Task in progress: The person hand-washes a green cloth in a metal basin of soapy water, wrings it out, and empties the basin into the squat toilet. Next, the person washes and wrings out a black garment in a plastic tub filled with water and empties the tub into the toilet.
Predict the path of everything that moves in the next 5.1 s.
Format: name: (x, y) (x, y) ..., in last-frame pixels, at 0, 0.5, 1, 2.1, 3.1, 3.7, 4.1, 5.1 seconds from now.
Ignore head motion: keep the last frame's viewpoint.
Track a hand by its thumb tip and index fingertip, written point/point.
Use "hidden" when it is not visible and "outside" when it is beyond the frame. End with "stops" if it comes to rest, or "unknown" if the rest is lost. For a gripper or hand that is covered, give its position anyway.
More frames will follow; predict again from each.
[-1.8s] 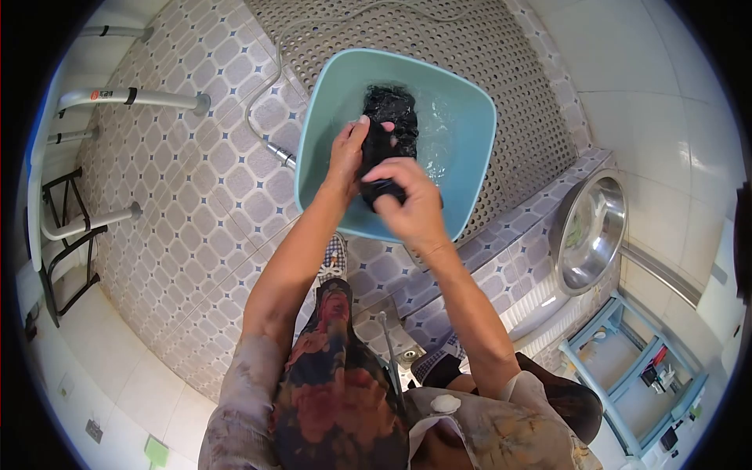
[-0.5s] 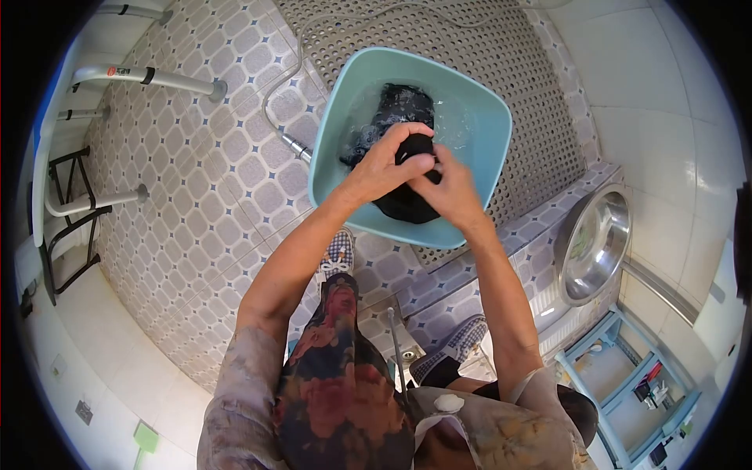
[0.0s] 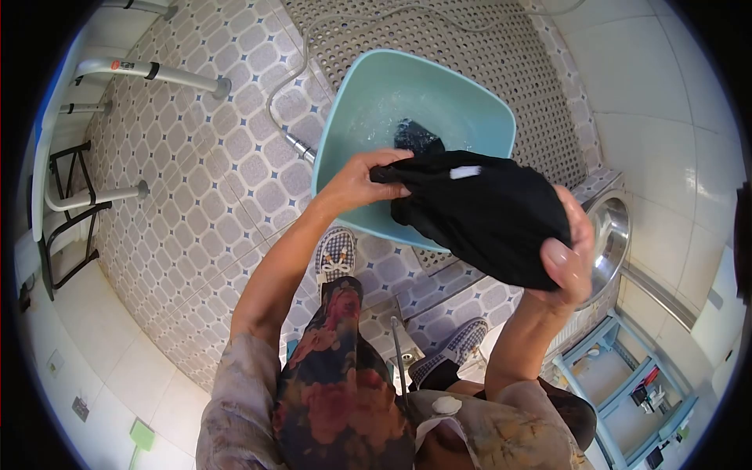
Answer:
black garment: (484, 214) (423, 168) (414, 164) (409, 196) (395, 154) (434, 170) (416, 167) (406, 171)
left hand: (406, 194)/(408, 163) (381, 142)/(375, 135) (386, 118)/(374, 118) (395, 154)/(404, 161) (383, 126)/(398, 135) (391, 150)/(405, 155) (394, 138)/(389, 141) (378, 131)/(370, 134)
right hand: (553, 249)/(526, 187) (468, 161)/(482, 140) (433, 125)/(437, 100) (413, 128)/(414, 142) (377, 189)/(384, 174) (395, 147)/(400, 161) (451, 132)/(456, 136) (420, 155)/(406, 134)

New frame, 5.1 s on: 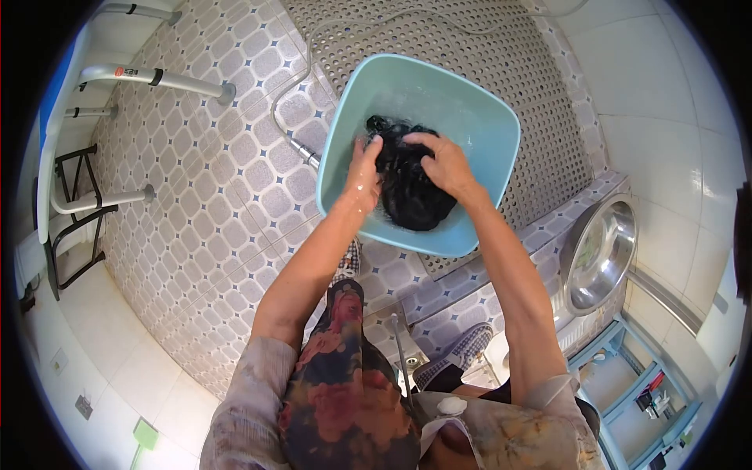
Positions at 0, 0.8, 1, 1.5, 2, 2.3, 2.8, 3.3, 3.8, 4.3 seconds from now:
black garment: (410, 176) (411, 196) (435, 183) (414, 175) (426, 151) (461, 106) (430, 137) (423, 140) (418, 140) (425, 146)
left hand: (382, 136)/(374, 139) (404, 156)/(413, 163) (398, 157)/(406, 165) (403, 147)/(382, 128) (398, 108)/(393, 107) (419, 53)/(404, 49) (478, 190)/(462, 172) (418, 150)/(438, 151) (408, 152)/(422, 158) (460, 196)/(439, 199)
right hand: (424, 160)/(410, 139) (428, 144)/(432, 154) (397, 160)/(405, 170) (431, 140)/(456, 138) (455, 100)/(470, 113) (545, 49)/(553, 60) (473, 145)/(475, 135) (374, 183)/(392, 174) (409, 160)/(405, 167) (491, 149)/(462, 149)

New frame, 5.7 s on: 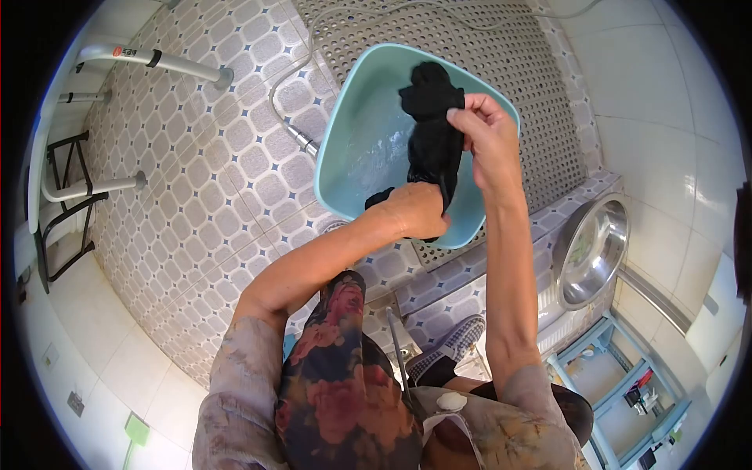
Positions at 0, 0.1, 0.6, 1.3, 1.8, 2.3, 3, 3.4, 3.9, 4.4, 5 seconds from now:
black garment: (434, 135) (428, 131) (440, 152) (412, 168) (394, 171) (413, 176) (415, 162) (389, 157) (406, 178) (417, 163) (415, 155)
left hand: (445, 217)/(420, 214) (445, 217)/(419, 214) (454, 231)/(433, 219) (396, 112)/(408, 130) (398, 136)/(412, 143) (410, 137)/(415, 152) (394, 129)/(382, 112) (395, 125)/(405, 125) (404, 136)/(411, 143) (389, 118)/(385, 131) (387, 122)/(381, 122)
right hand: (451, 112)/(457, 107) (459, 105)/(468, 99) (487, 135)/(492, 127) (418, 135)/(432, 115) (411, 134)/(419, 145) (434, 133)/(440, 144) (449, 134)/(465, 109) (387, 163)/(395, 148) (419, 130)/(421, 143) (465, 119)/(458, 133) (464, 119)/(465, 116)

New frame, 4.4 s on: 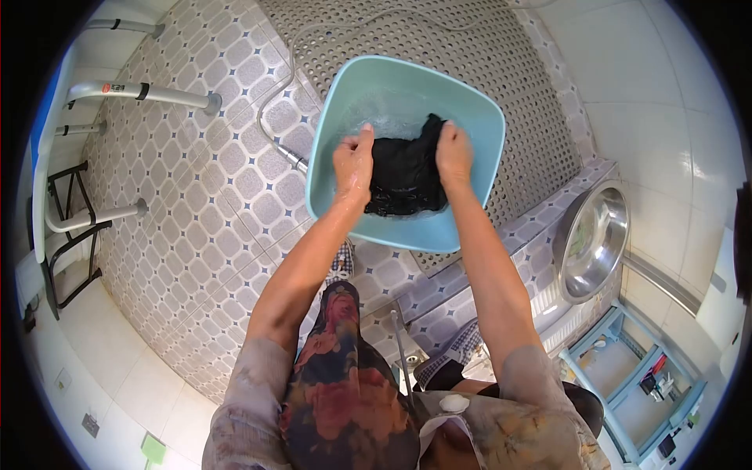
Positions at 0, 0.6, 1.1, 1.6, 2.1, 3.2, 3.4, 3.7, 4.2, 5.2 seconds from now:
black garment: (405, 172) (402, 163) (410, 146) (402, 157) (412, 168) (377, 158) (393, 150) (406, 184) (410, 175) (380, 152)
left hand: (372, 130)/(370, 143) (372, 134)/(366, 134) (325, 116)/(320, 118) (372, 179)/(365, 168) (351, 159)/(351, 170) (376, 134)/(394, 134) (377, 142)/(398, 142) (394, 145)/(406, 152) (401, 139)/(394, 142) (382, 121)/(392, 115)
right hand: (449, 122)/(444, 137) (447, 123)/(448, 120) (527, 166)/(527, 159) (437, 155)/(450, 131) (497, 159)/(490, 145) (355, 209)/(355, 185) (351, 169)/(365, 161) (417, 119)/(422, 129) (444, 132)/(451, 137) (351, 193)/(353, 179)

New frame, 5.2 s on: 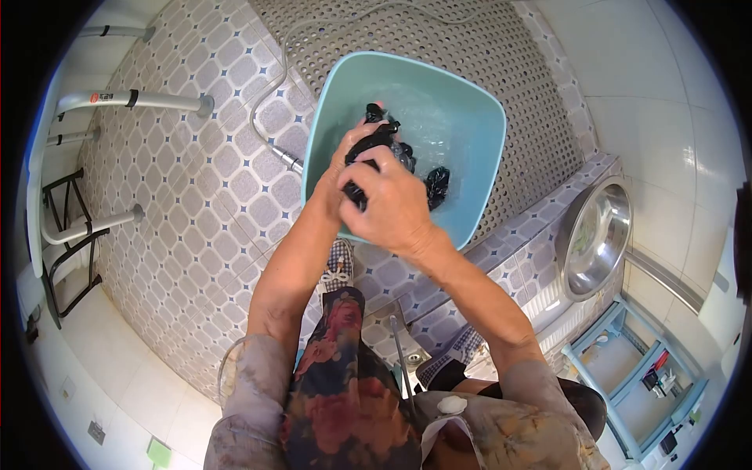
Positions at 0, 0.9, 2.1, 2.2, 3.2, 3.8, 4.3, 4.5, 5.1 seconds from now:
black garment: (376, 153) (405, 185) (409, 162) (409, 165) (406, 175) (414, 176) (403, 180) (399, 179) (546, 259)
left hand: (378, 119)/(388, 113) (393, 143)/(397, 150) (356, 157)/(355, 137) (359, 162)/(363, 145) (364, 170)/(345, 154) (373, 176)/(357, 170) (348, 136)/(351, 138) (357, 115)/(369, 117) unknown
right hand: (347, 197)/(348, 182) (425, 123)/(429, 129) (483, 114)/(484, 111) (491, 132)/(493, 128) (440, 154)/(446, 141) (461, 143)/(455, 133) (433, 183)/(439, 170) (439, 179)/(458, 163) unknown

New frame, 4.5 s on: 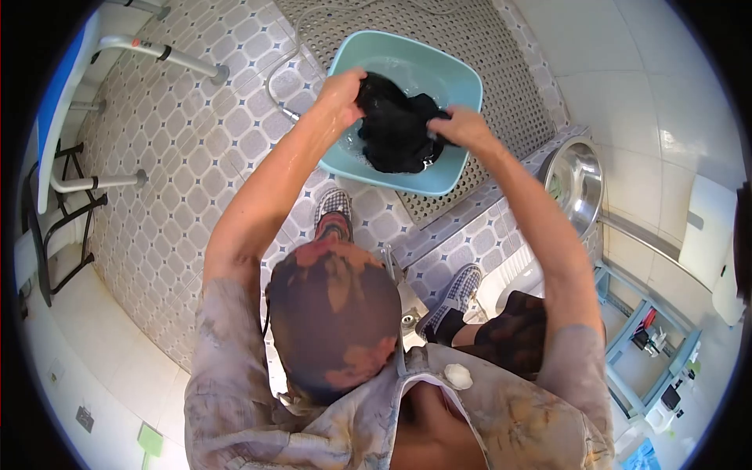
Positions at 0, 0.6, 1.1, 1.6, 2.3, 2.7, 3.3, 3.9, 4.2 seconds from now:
black garment: (397, 123) (503, 91) (646, 149) (423, 116) (398, 116) (392, 124) (432, 123) (402, 148) (413, 120)
left hand: (367, 71)/(375, 74) outside unknown
right hand: (429, 123)/(444, 116) (622, 38)/(609, 41) unknown

